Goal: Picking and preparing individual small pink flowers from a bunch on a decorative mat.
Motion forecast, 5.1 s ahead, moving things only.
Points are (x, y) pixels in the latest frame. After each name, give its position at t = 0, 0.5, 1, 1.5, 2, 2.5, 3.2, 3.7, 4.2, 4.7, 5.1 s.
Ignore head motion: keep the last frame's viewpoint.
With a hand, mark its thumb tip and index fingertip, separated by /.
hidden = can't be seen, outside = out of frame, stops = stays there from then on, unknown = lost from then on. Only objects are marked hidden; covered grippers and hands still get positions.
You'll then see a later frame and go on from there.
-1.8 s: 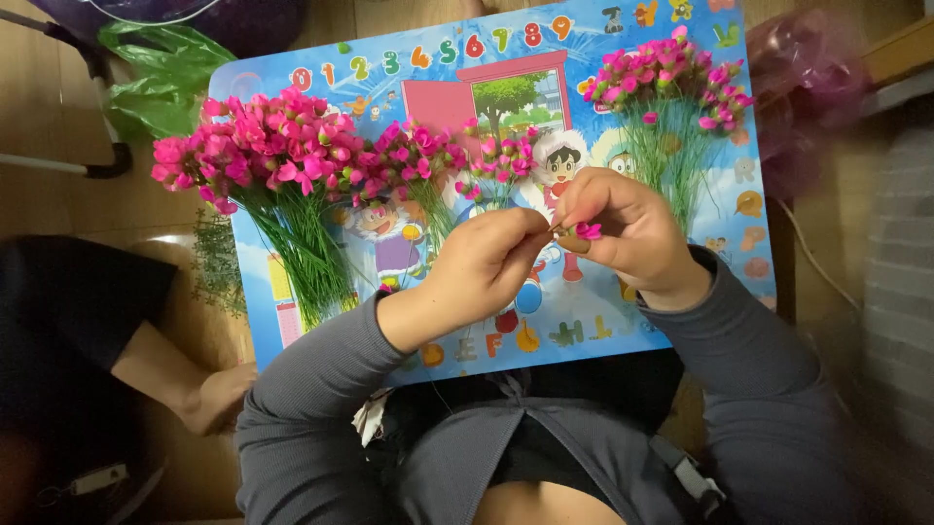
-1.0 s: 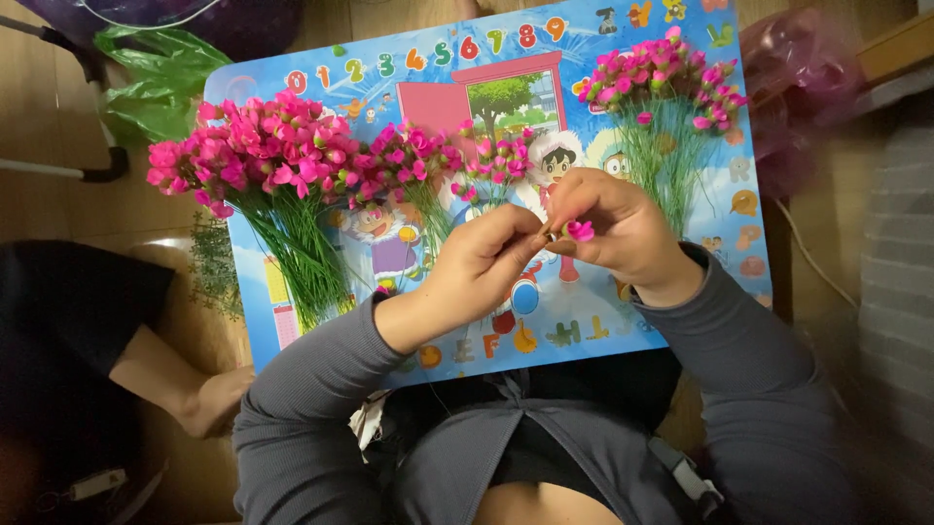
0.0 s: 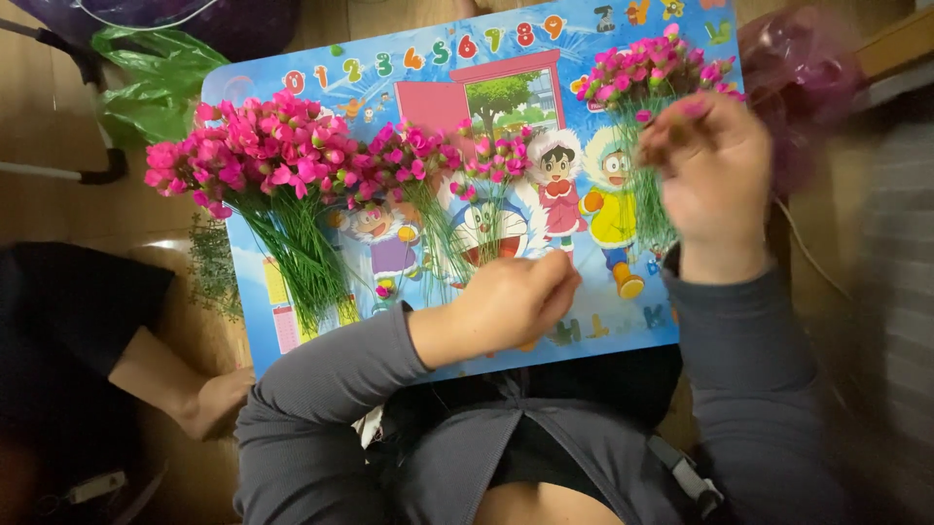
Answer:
left hand: (573, 284)/(554, 285) (573, 305)/(558, 291) (731, 280)/(788, 304) (752, 437)/(817, 482) (447, 199)/(457, 190) (469, 194)/(474, 189) (505, 249)/(495, 228) (497, 248)/(503, 242) (502, 250)/(508, 250) (502, 257)/(511, 256) (500, 256)/(511, 257)
right hand: (669, 119)/(666, 125) (682, 81)/(682, 72) unknown

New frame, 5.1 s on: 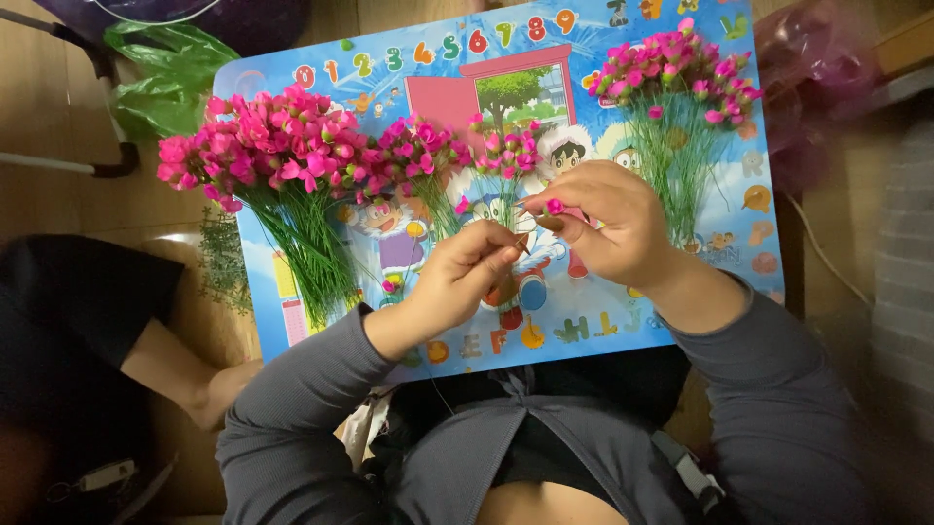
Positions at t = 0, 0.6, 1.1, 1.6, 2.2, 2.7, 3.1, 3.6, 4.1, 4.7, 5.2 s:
small pink flower with thin green stem: (555, 207) (553, 209) (558, 219) (562, 228) (553, 226) (565, 244) (563, 210) (593, 169) (584, 181) (597, 209) hidden
left hand: (510, 251)/(521, 252) (511, 254)/(521, 255) (514, 260)/(526, 262) (520, 268)/(533, 273) (516, 271)/(527, 273) (522, 286)/(534, 290) (521, 262)/(531, 265) (532, 283)/(524, 285) (531, 284)/(509, 291) (551, 298)/(538, 275) (472, 203)/(458, 205)
right hand: (541, 209)/(532, 208) (530, 225)/(527, 208) (537, 239)/(545, 230) (554, 246)/(561, 242) (555, 254)/(557, 245) (556, 271)/(554, 252) (546, 228)/(553, 214) (581, 174)/(579, 175) (568, 210)/(564, 200) (580, 231)/(589, 223) (696, 76)/(692, 89)

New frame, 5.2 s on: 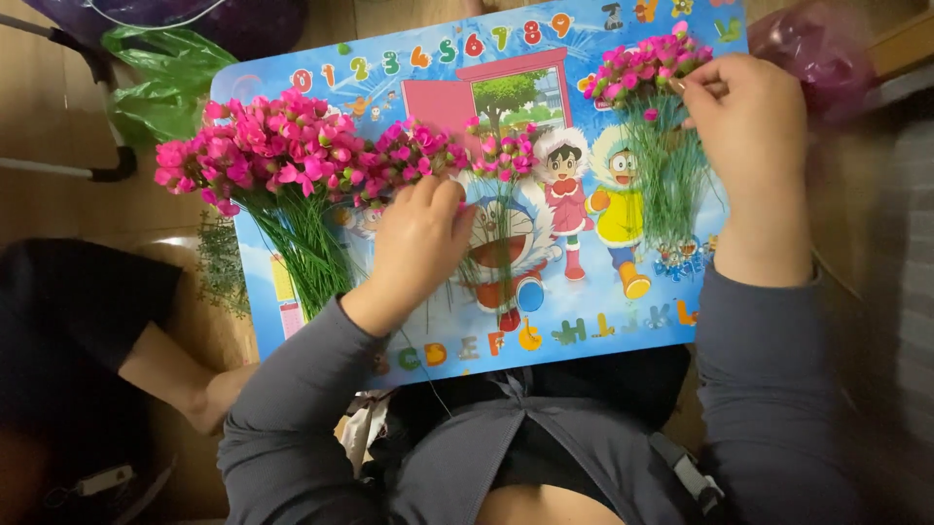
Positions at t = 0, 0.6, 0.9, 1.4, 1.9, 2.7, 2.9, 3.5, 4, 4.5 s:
small pink flower with thin green stem: (459, 210) (459, 210) (459, 210) (459, 210) (459, 210) (490, 200) (497, 198) (560, 199) (567, 196) (563, 211)
left hand: (469, 207)/(454, 209) (441, 174)/(421, 181) (446, 174)/(439, 177) (447, 193)/(448, 185) (445, 222)/(445, 186) (477, 216)/(490, 206) (483, 218)/(475, 171) (510, 257)/(529, 271) (499, 244)/(513, 235) (489, 233)/(498, 219)
right hand: (689, 80)/(686, 93) (541, 181)/(541, 166) (482, 252)/(481, 232) (495, 227)/(492, 206) (491, 214)/(499, 204) (484, 242)/(487, 223) (498, 227)/(503, 221) (543, 230)/(546, 220) (534, 217)/(545, 198) (554, 216)/(546, 202)

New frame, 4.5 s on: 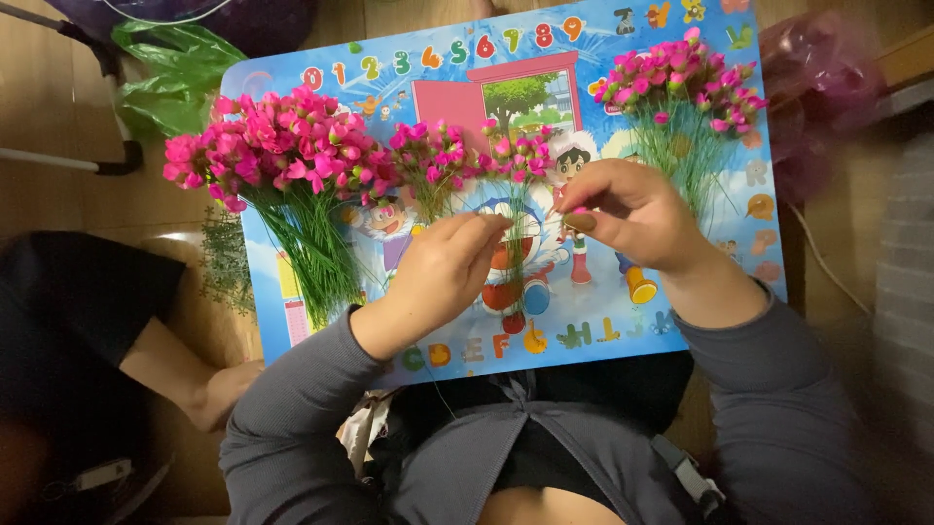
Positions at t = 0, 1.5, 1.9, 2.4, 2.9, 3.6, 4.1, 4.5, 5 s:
left hand: (498, 235)/(508, 221) (531, 227)/(531, 219) (533, 229)/(531, 223) (535, 221)/(539, 208) (530, 232)/(534, 222) (536, 236)/(529, 232) (534, 226)/(531, 225) (532, 234)/(529, 231) (537, 219)/(535, 223)
right hand: (565, 219)/(557, 205) (544, 199)/(550, 241) (547, 202)/(540, 238) (554, 197)/(550, 228) (548, 201)/(540, 246) (554, 212)/(543, 244) (550, 208)/(537, 238) stops

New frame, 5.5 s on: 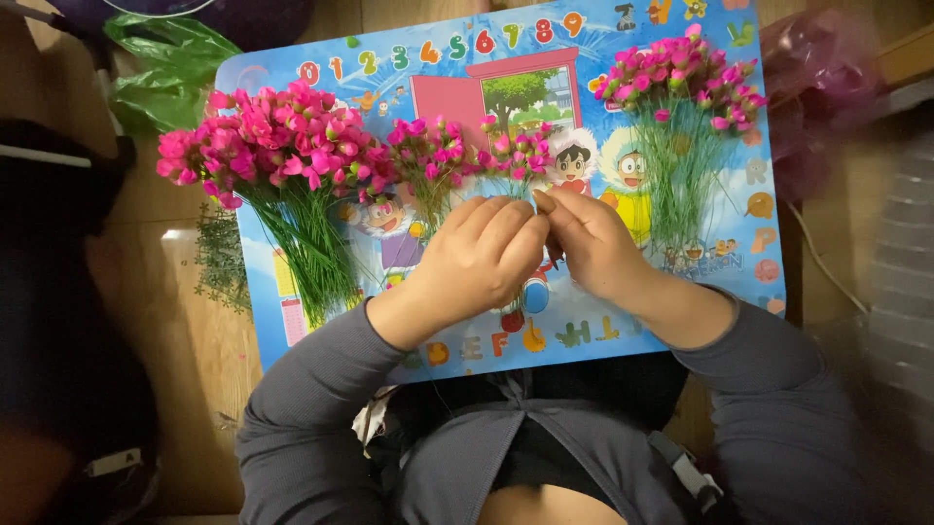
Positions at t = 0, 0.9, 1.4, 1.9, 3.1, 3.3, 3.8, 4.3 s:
left hand: (538, 234)/(539, 224) (543, 243)/(541, 241) (544, 251)/(538, 253) (541, 254)/(540, 252) (541, 262)/(541, 250) (547, 265)/(546, 255) (539, 270)/(540, 268) (537, 272)/(541, 273)
right hand: (550, 199)/(532, 237) (555, 213)/(545, 249) (545, 220)/(555, 257) (549, 221)/(558, 259) (562, 244)/(561, 268) (559, 246)/(561, 267) (549, 259)/(555, 268) (549, 263)/(553, 272)

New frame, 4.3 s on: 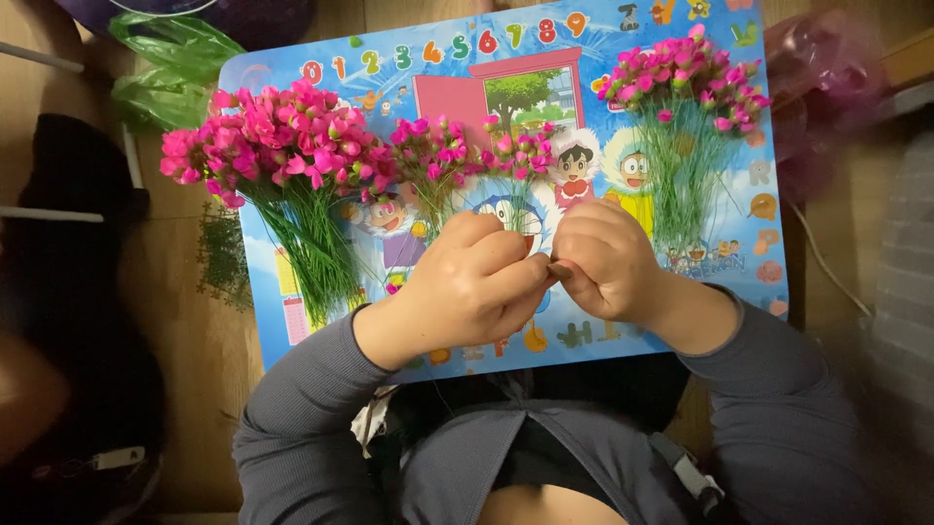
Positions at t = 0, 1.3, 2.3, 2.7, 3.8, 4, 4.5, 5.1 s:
small pink flower with thin green stem: hidden hidden (566, 262) (583, 267) (587, 277) (588, 281) (586, 269) (583, 267)
left hand: (539, 271)/(543, 272) (526, 262)/(548, 247) (537, 260)/(547, 257) (547, 263)/(552, 267) (551, 289)/(559, 314) (548, 283)/(558, 305) (546, 266)/(564, 284) (539, 268)/(557, 282)
right hand: (551, 263)/(555, 271) (558, 243)/(557, 255) (550, 278)/(548, 251) (564, 278)/(564, 253) (576, 307)/(571, 283) (577, 314)/(574, 285) (575, 300)/(574, 269) (570, 301)/(566, 268)

